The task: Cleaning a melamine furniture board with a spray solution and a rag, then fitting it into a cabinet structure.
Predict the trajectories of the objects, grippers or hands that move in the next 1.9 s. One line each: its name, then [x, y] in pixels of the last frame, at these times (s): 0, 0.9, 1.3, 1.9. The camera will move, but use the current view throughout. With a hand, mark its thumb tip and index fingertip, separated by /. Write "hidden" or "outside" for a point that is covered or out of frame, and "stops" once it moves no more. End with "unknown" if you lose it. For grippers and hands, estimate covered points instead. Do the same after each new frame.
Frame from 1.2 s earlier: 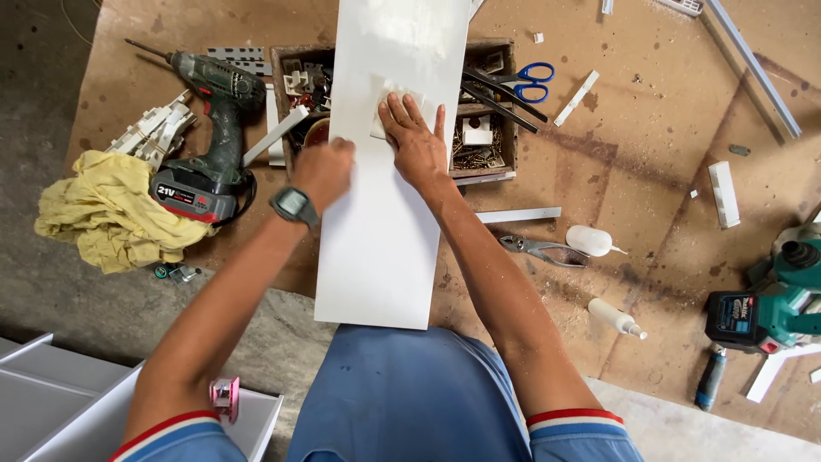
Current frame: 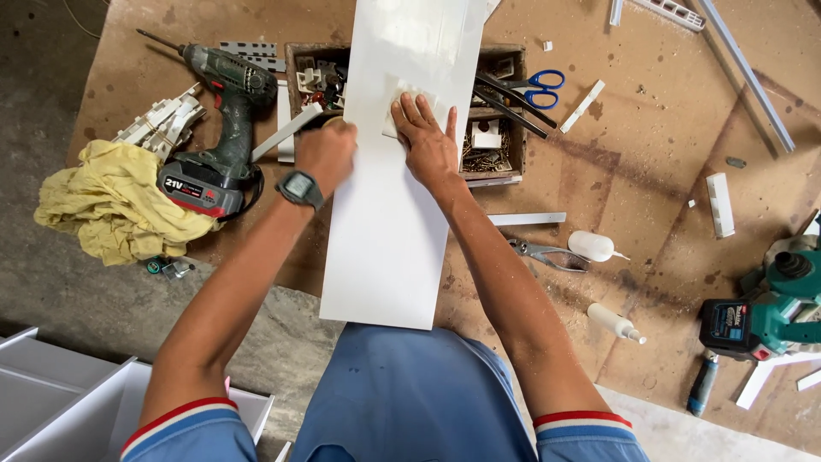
left hand: [345, 145]/[346, 138] [330, 133]/[334, 130] [338, 149]/[335, 144] [335, 149]/[335, 141]

